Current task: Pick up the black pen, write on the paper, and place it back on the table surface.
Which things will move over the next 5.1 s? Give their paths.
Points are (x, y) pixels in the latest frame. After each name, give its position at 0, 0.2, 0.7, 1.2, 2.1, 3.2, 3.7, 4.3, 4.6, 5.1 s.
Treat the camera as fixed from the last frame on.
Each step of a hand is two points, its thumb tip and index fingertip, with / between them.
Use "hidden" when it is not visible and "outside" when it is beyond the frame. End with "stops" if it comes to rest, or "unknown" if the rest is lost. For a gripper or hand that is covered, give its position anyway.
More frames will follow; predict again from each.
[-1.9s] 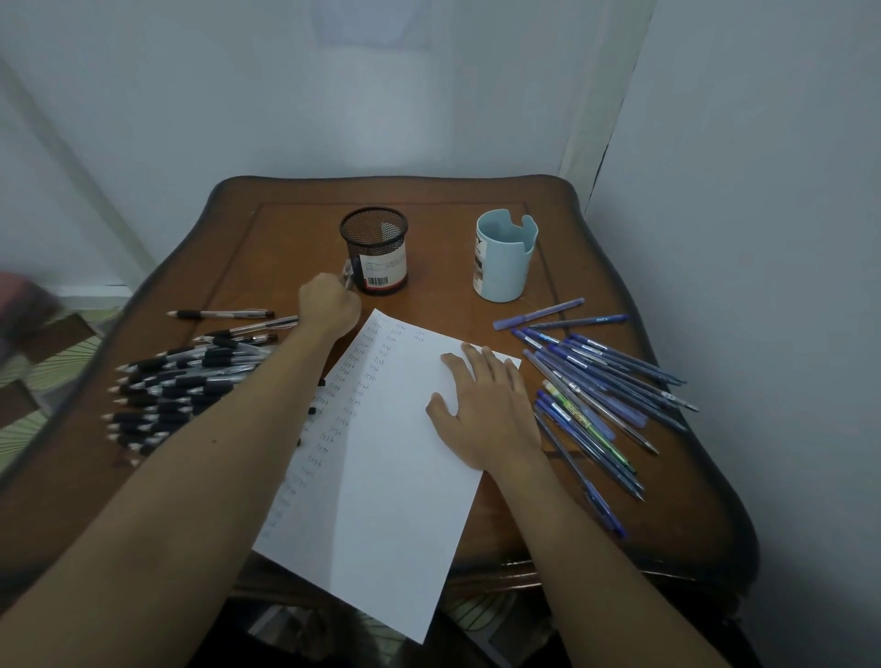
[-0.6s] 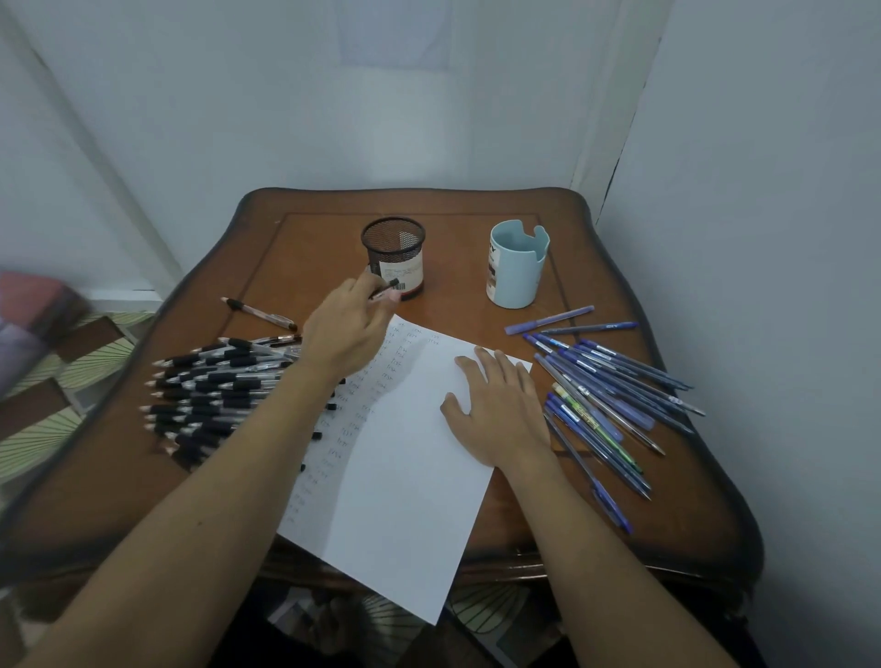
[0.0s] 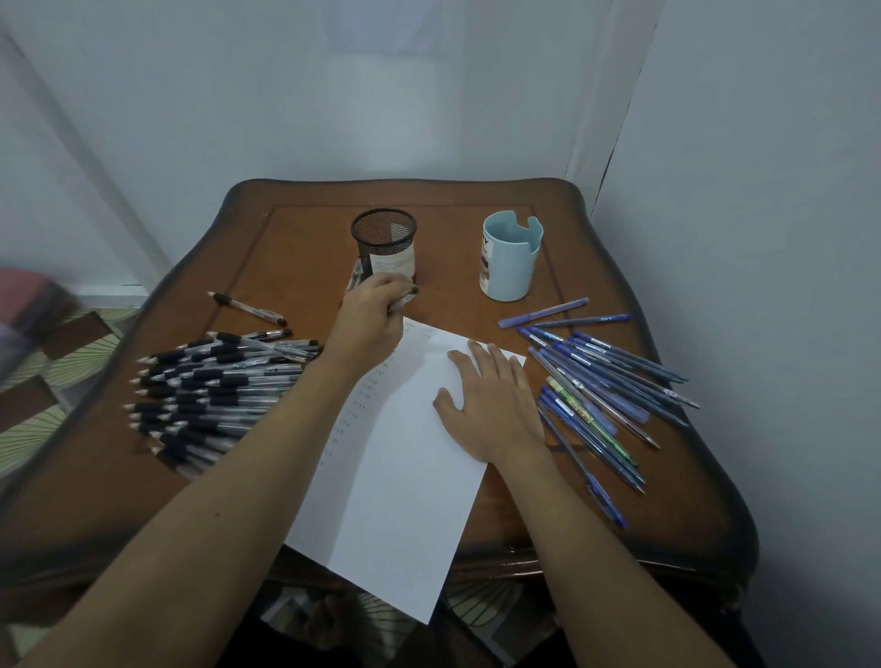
black pen with clear barrel: (399, 300) (382, 295) (390, 294) (394, 289) (401, 292) (366, 271) (336, 263) (343, 280) stops
black pen with clear barrel: (248, 309) (248, 309) (248, 309) (248, 309) (248, 309) (248, 309) (248, 309) (248, 309) (248, 309) (285, 309)
left hand: (393, 303)/(412, 293) (400, 274)/(414, 284) (413, 304)/(410, 311) (404, 319)/(396, 316) (409, 321)/(404, 319) (366, 262)/(365, 270) (334, 264)/(331, 259) (341, 284)/(325, 268) (287, 294)/(293, 289) (280, 309)/(272, 307)

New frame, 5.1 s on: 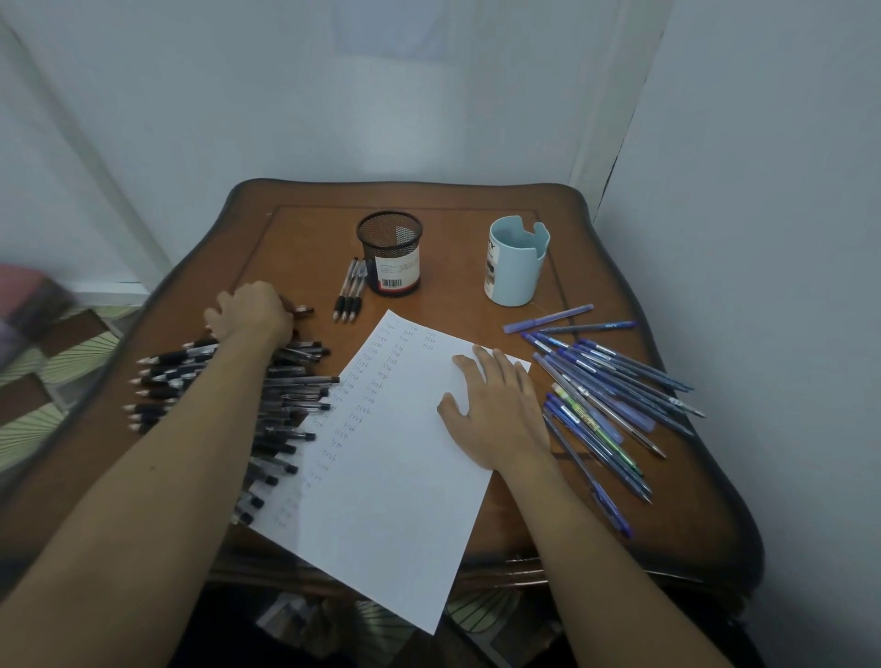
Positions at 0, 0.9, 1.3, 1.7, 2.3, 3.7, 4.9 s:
black pen with clear barrel: (292, 311) (374, 280) (391, 299) (384, 299) (393, 295) (399, 301) (333, 263)
left hand: (284, 310)/(275, 308) (407, 278)/(415, 274) (411, 284)/(418, 306) (405, 326)/(394, 329) (404, 330)/(398, 326) (413, 331)/(404, 328) (325, 274)/(326, 267)

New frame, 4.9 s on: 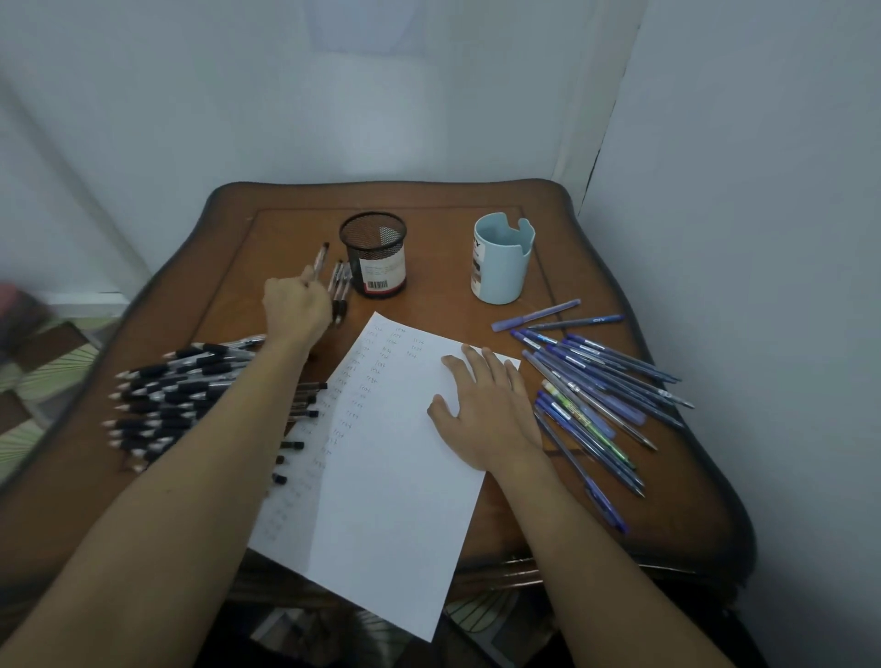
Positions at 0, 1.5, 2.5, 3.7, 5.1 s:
black pen with clear barrel: (317, 267) (318, 291) stops
black pen with clear barrel: (230, 351) (292, 352) (351, 305) (369, 311) (378, 313)
left hand: (309, 278)/(309, 271) (306, 344)/(304, 345) (364, 278)/(393, 268) (388, 334)/(378, 337) (392, 340)/(385, 338)

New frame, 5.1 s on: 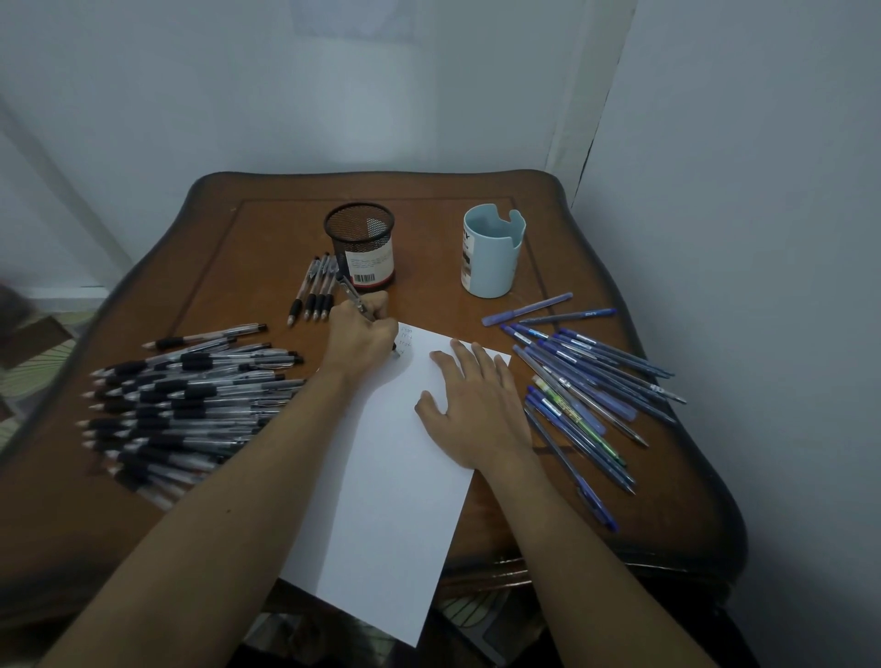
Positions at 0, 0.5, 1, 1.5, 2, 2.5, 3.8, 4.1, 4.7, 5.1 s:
black pen with clear barrel: (362, 307) (347, 308) (321, 293) (270, 260) (283, 266) (287, 286) stops
black pen with clear barrel: (207, 336) (207, 336) (207, 336) (207, 336) (207, 336) (207, 336) (327, 309) (348, 312) (377, 320) (352, 312)
left hand: (379, 335)/(371, 333) (375, 326)/(373, 325) (322, 260)/(344, 274) (274, 263)/(293, 277) (295, 299)/(284, 284) (273, 296)/(276, 303) (349, 295)/(332, 330) (373, 298)/(364, 316) (402, 298)/(409, 322) (381, 339)/(370, 342)
right hand: (423, 390)/(434, 346) (422, 389)/(434, 345) (422, 388)/(433, 346) (423, 389)/(434, 347) (422, 390)/(432, 346) (419, 403)/(432, 355) (419, 412)/(421, 369) (422, 417)/(422, 370) (420, 411)/(423, 367) (420, 412)/(430, 361)

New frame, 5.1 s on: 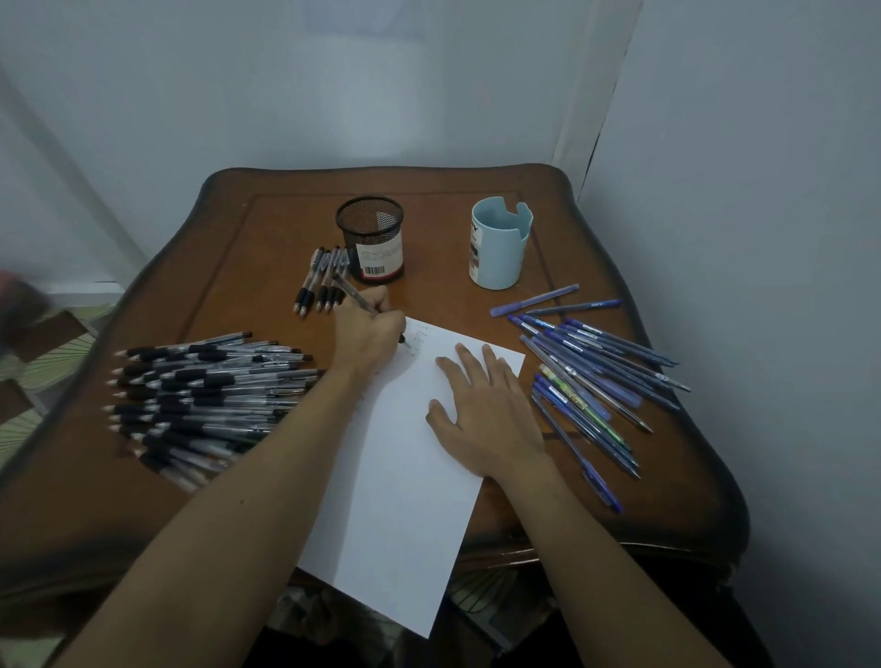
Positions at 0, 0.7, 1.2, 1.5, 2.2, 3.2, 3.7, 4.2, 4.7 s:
black pen with clear barrel: (363, 303) (369, 300) (374, 302) (378, 302) (372, 284) (290, 268) (306, 265) (298, 278) (298, 278)
left hand: (392, 329)/(381, 331) (385, 333)/(383, 331) (391, 334)/(385, 334) (394, 336)/(388, 334) (385, 267)/(388, 285) (300, 297)/(283, 292) (303, 300)/(312, 279) (265, 333)/(256, 339) (256, 301)/(255, 304)

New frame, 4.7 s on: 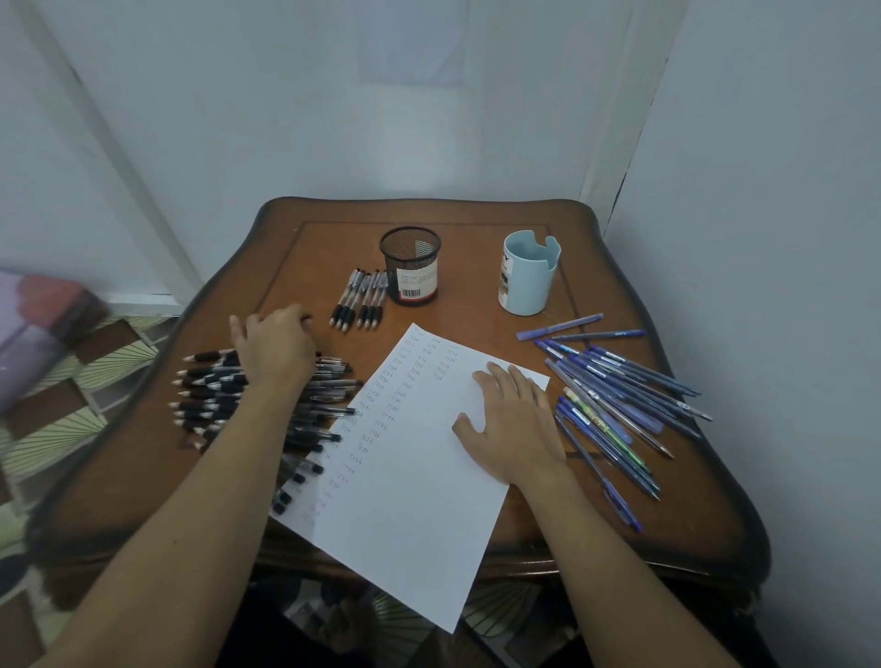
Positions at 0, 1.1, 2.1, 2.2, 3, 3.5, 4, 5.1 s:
black pen with clear barrel: (300, 318) (403, 347) (401, 331) (402, 330) (407, 330) (412, 331) (394, 338) (334, 293)
left hand: (306, 316)/(304, 319) (399, 299)/(422, 300) (416, 359)/(409, 357) (416, 360)/(411, 355) (416, 359)/(416, 357) (422, 364)/(418, 357) (421, 348)/(419, 349) (336, 290)/(350, 311)

